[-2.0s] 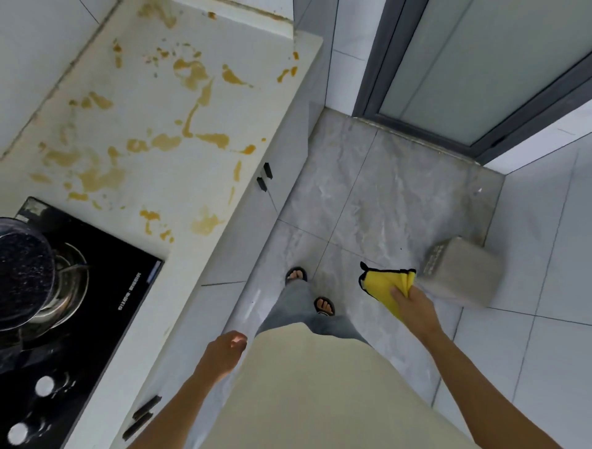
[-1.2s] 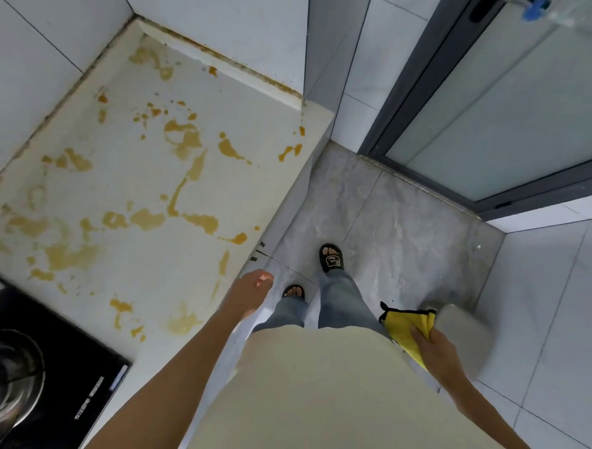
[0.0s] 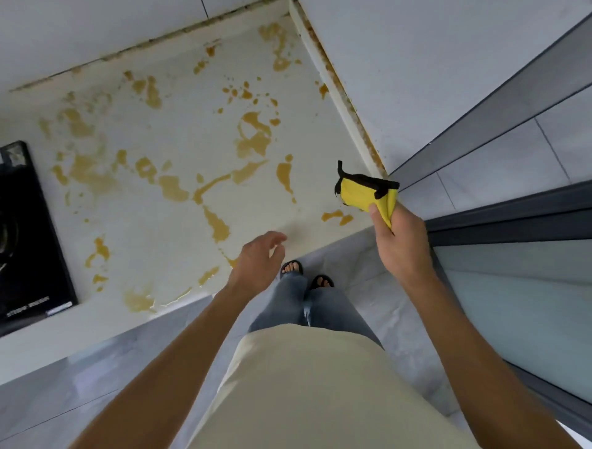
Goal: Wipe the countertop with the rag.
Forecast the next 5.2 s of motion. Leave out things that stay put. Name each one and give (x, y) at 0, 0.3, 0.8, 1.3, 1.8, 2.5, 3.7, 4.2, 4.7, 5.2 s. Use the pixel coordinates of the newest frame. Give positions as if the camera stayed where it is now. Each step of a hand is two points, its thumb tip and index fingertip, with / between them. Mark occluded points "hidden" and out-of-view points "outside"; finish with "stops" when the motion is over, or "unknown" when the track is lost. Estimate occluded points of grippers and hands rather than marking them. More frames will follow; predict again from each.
yellow rag with black trim: (367, 194) (334, 214) (347, 189) (340, 191) (339, 197) (287, 160) (245, 156) (312, 126) (310, 117) (313, 123)
left hand: (278, 244)/(284, 236) (293, 235)/(281, 206) (295, 238)/(281, 207) (295, 240)/(278, 212) (294, 242)/(279, 211) (293, 244)/(272, 214) (292, 247)/(271, 218) (294, 249)/(273, 220) (286, 212)/(273, 197) (289, 179)/(268, 163)
right hand: (374, 207)/(369, 218) (322, 244)/(317, 208) (335, 201)/(348, 173) (325, 203)/(340, 176) (327, 211)/(333, 179) (277, 178)/(272, 148) (233, 178)/(225, 148) (295, 141)/(299, 113) (295, 134)/(297, 105) (301, 141)/(299, 111)

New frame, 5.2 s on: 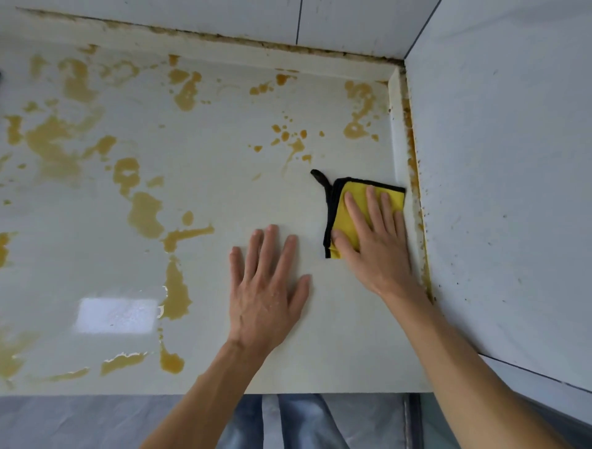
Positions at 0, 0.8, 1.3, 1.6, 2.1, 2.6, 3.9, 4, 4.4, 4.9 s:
yellow rag with black trim: (365, 218) (312, 153) (271, 181) (280, 142) (339, 136) (356, 114) (349, 97) (321, 97) (290, 114) (249, 139)
right hand: (340, 232)/(353, 194) (283, 172)/(294, 136) (246, 200)/(253, 161) (254, 160)/(263, 124) (310, 148)/(324, 117) (329, 125)/(344, 97) (321, 101)/(355, 79) (292, 101)/(324, 76) (270, 129)/(281, 91) (238, 161)/(230, 121)

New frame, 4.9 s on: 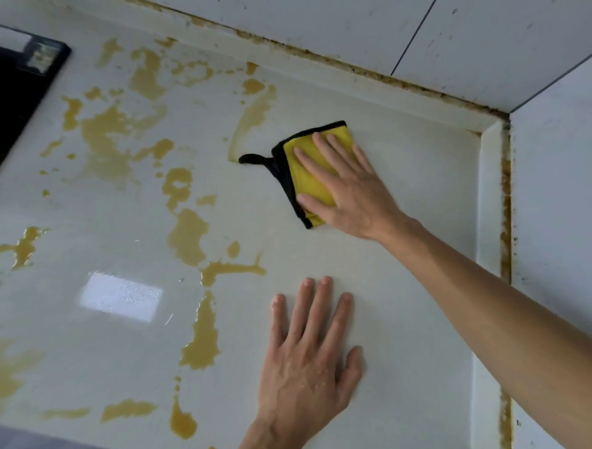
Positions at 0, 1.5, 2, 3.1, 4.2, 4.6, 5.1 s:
yellow rag with black trim: (319, 172) (245, 242) (215, 280) (221, 308) (224, 321) (215, 335) (242, 361)
left hand: (349, 348)/(338, 296) (340, 433)/(327, 367) (349, 448)/(328, 379) outside/(324, 379) outside/(325, 381) outside/(326, 381) outside/(325, 388)
right hand: (302, 195)/(301, 147) (226, 273)/(222, 218) (198, 321)/(187, 260) (194, 257)/(201, 247) (183, 315)/(207, 293) (235, 369)/(233, 341) (238, 394)/(187, 352)

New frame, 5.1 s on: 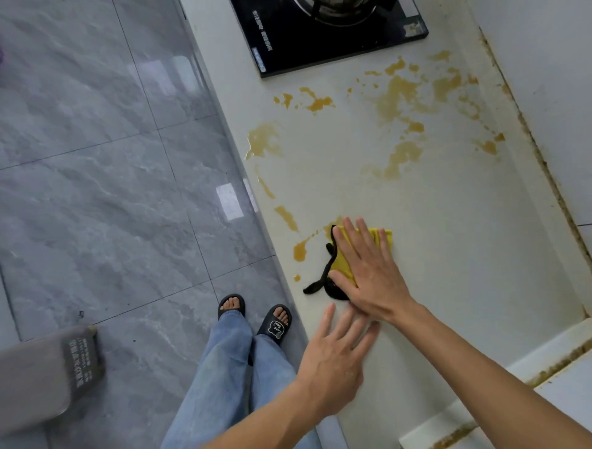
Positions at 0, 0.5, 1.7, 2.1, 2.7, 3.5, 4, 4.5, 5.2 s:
yellow rag with black trim: (357, 259) (350, 260) (349, 204) (397, 180) (328, 167) (267, 128) (345, 162) (400, 145) (393, 142)
left hand: (353, 365)/(365, 321) (354, 370)/(363, 327) (338, 325)/(339, 281) (338, 286)/(332, 245) (334, 292)/(330, 247) (327, 300)/(329, 254) (330, 292)/(333, 246) (327, 270)/(328, 238) (323, 144)/(336, 117)
right hand: (334, 271)/(339, 226) (325, 272)/(336, 231) (327, 217)/(333, 178) (370, 184)/(391, 155) (301, 178)/(314, 140) (245, 143)/(248, 105) (318, 165)/(338, 136) (374, 143)/(398, 123) (366, 140)/(391, 119)

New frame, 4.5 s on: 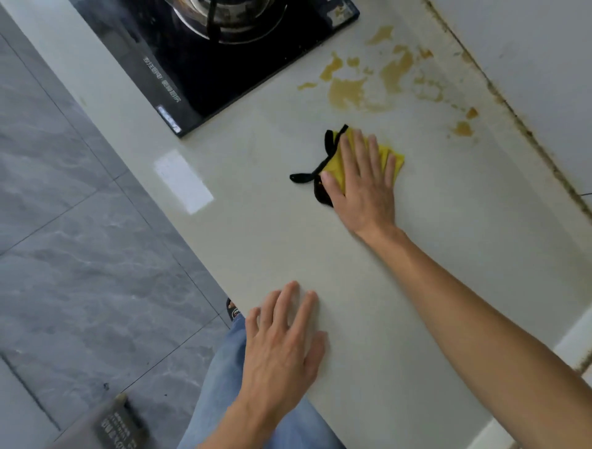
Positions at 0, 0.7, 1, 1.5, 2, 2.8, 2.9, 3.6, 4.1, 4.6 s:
yellow rag with black trim: (359, 167) (350, 165) (338, 112) (330, 96) (330, 128) (328, 137) (327, 133) (328, 138) (352, 142) (431, 106)
left hand: (315, 335)/(308, 297) (272, 193)/(279, 155) stops
right hand: (329, 174)/(350, 139) (320, 171)/(341, 136) (308, 110)/(335, 83) (301, 100)/(322, 68) (296, 123)/(323, 122) (338, 133)/(343, 131) (310, 134)/(333, 133) (328, 149)/(333, 136) (402, 134)/(391, 141) (515, 31)/(491, 42)

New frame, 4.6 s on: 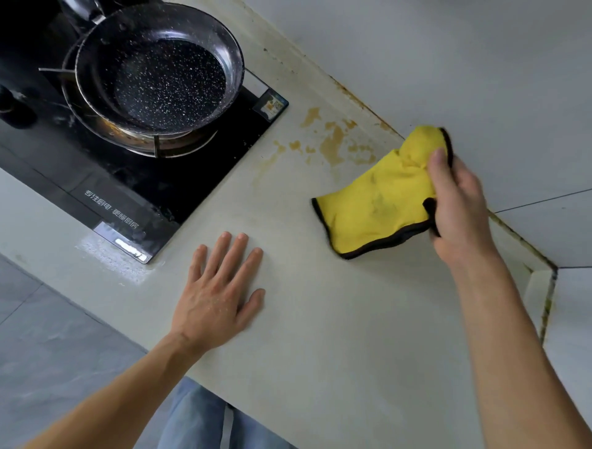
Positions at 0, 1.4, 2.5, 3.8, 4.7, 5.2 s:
yellow rag with black trim: (384, 199) (319, 225) (286, 181) (399, 189) (359, 204) (304, 322)
right hand: (434, 147)/(415, 147) (294, 238)/(302, 208) (263, 190)/(271, 161) (379, 180)/(398, 165) (338, 202)/(351, 179) (275, 325)/(298, 293)

